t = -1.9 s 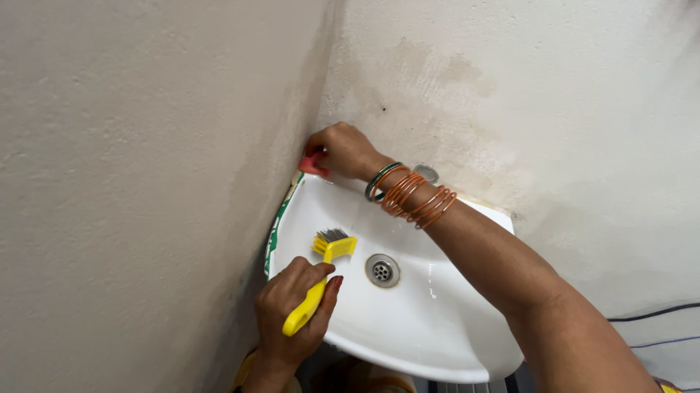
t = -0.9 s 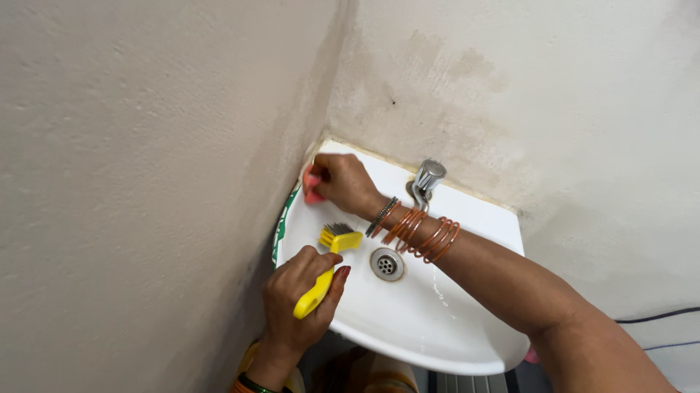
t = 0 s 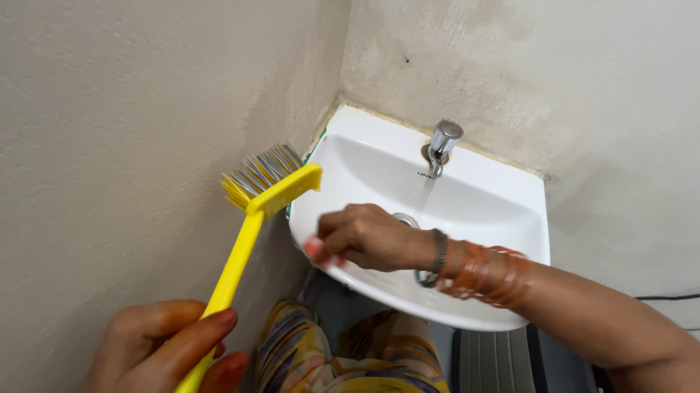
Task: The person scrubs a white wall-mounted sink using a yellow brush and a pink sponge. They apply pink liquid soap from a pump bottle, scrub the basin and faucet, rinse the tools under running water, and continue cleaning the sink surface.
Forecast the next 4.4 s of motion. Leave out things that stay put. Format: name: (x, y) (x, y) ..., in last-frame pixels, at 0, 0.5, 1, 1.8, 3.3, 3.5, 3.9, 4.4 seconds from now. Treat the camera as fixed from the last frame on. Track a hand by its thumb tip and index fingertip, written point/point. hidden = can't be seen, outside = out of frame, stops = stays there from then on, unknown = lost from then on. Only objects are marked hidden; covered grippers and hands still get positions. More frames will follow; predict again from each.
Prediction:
yellow scrub brush: (236, 264) (262, 247) (310, 222) (309, 207) (321, 218) stops
pink sponge: (320, 252) (325, 165) (351, 260) (368, 260) (361, 194) (406, 221) (420, 285) (387, 232)
left hand: (219, 327)/(206, 308) (282, 274)/(275, 249) (326, 234)/(330, 211) (326, 217)/(322, 200) (336, 217)/(326, 200) stops
right hand: (326, 259)/(321, 263) (321, 158)/(326, 153) (355, 263)/(344, 258) (368, 260)/(361, 255) (375, 197)/(375, 196) (410, 215)/(417, 215) (427, 286)/(419, 283) (392, 235)/(393, 234)

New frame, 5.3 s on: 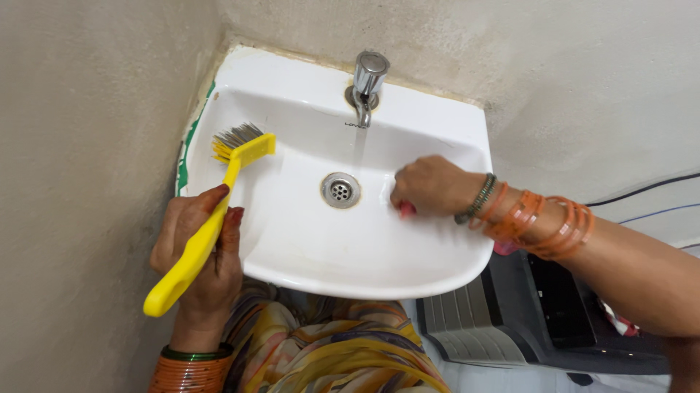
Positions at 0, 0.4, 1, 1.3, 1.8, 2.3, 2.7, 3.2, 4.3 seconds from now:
pink sponge: (406, 207) (430, 189) (374, 268) (410, 284) (460, 137) (470, 130) (383, 99) (473, 154) (394, 151)
left hand: (236, 203)/(221, 188) (235, 201)/(221, 188) (231, 198)/(215, 186) (229, 202)/(216, 194) (225, 214)/(211, 206) (227, 213)/(216, 206) (230, 212)/(218, 197) (232, 209)/(218, 198) (234, 210)/(221, 192)
right hand: (404, 213)/(407, 212) (430, 192)/(435, 196) (373, 277)/(352, 266) (410, 297)/(419, 295) (466, 142)/(464, 149) (476, 137)/(467, 134) (387, 103)/(383, 90) (481, 158)/(476, 152) (410, 159)/(405, 154)

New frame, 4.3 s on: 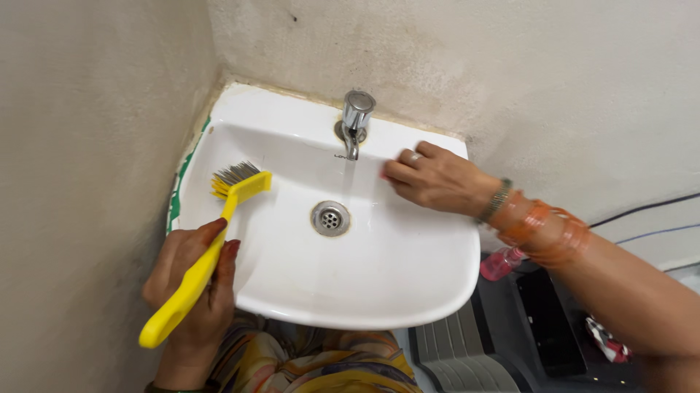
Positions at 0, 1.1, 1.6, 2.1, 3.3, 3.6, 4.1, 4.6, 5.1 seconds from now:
yellow scrub brush: (213, 247) (217, 246) (217, 247) (212, 249) (223, 275) (151, 299) (70, 305) (76, 313) (130, 296)
pink sponge: (386, 176) (317, 176) (404, 195) (336, 160) (263, 90) (218, 82) (181, 196) (251, 129) (242, 243)
left hand: (232, 237)/(220, 220) (238, 238)/(222, 220) (242, 239)/(223, 219) (237, 243)/(217, 222) (258, 277)/(229, 251) (176, 373)/(153, 342) (108, 392)/(65, 382) (124, 384)/(82, 362) (178, 273)/(133, 247)
right hand: (401, 184)/(396, 179) (343, 189)/(318, 183) (416, 193)/(416, 193) (363, 176)/(338, 158) (275, 100)/(276, 102) (235, 99)/(230, 92) (195, 208)/(174, 189) (248, 139)/(255, 130) (248, 253)/(239, 243)

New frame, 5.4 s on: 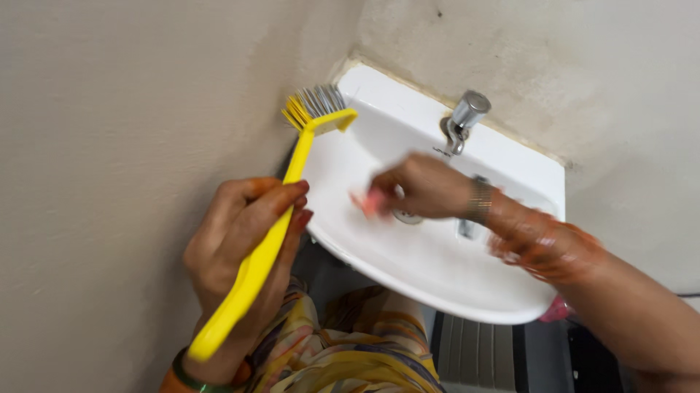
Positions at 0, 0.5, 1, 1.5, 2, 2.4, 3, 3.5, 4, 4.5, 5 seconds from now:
yellow scrub brush: (282, 213) (307, 180) (308, 184) (309, 179) (311, 183) (312, 183) (413, 228) (371, 196) (362, 194) stops
pink sponge: (371, 203) (369, 248) (338, 167) (438, 252) (398, 202) (414, 260) (434, 230) (421, 268) (418, 255) (461, 229) (455, 293)
left hand: (306, 211)/(298, 185) (325, 191)/(318, 168) (325, 189)/(316, 167) (324, 188)/(315, 168) (329, 189)/(319, 170) (329, 185)/(319, 168) (427, 238)/(429, 221) (391, 206)/(381, 189) (378, 204)/(373, 188) (377, 207)/(371, 191) (357, 203)/(372, 191)
right hand: (379, 210)/(379, 208) (379, 251)/(389, 247) (351, 167)/(355, 167) (443, 249)/(444, 251) (407, 199)/(417, 198) (418, 258)/(417, 259) (453, 186)/(433, 181) (416, 262)/(414, 262) (420, 248)/(415, 249) (468, 230)/(467, 230) (466, 288)/(454, 281)

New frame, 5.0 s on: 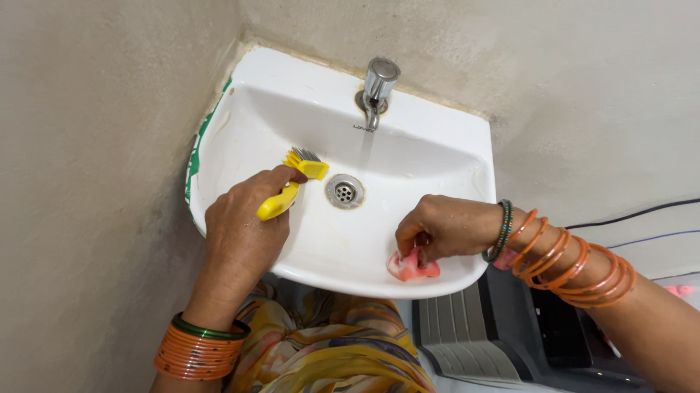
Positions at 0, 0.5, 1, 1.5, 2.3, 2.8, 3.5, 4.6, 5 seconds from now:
yellow scrub brush: (291, 187) (295, 189) (297, 195) (302, 204) (334, 242) stops
pink sponge: (413, 264) (442, 225) (436, 260) (438, 233) (433, 255) stops
left hand: (285, 194)/(300, 178) (298, 197)/(305, 178) (291, 205)/(303, 182) (292, 220)/(313, 190) (373, 125)/(378, 89) (397, 95)/(368, 74) (398, 97)/(370, 85) (394, 89)/(360, 84) (389, 90)/(361, 70)
right hand: (418, 258)/(406, 254) (445, 219)/(448, 224) (440, 263)/(433, 260) (434, 231)/(431, 237) (427, 236)/(417, 229) (351, 168)/(347, 181) (328, 174)/(344, 180) (330, 169)/(338, 183) (336, 175)/(363, 178)

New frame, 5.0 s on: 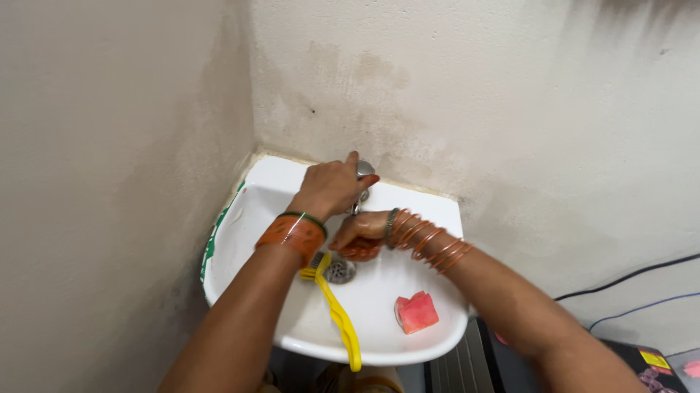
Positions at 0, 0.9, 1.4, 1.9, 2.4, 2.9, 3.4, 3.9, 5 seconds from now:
yellow scrub brush: (332, 303) (333, 298) (329, 302) (328, 295) (321, 289) (315, 285) (304, 281) (307, 280) (311, 280)
left hand: (372, 178)/(351, 164) (328, 328)/(344, 324) (322, 325)/(332, 319) (323, 312)/(329, 306) (316, 300)/(318, 300) (310, 302)/(314, 294) (321, 292)/(304, 290) (320, 293)/(306, 285) (326, 299)/(313, 291)
right hand: (335, 246)/(358, 247) (316, 223)/(333, 220) (351, 266)/(362, 253) (313, 221)/(334, 213) (282, 135)/(280, 137) (344, 263)/(360, 247) (276, 177)/(309, 184) (284, 176)/(297, 187) (273, 160)/(270, 166)

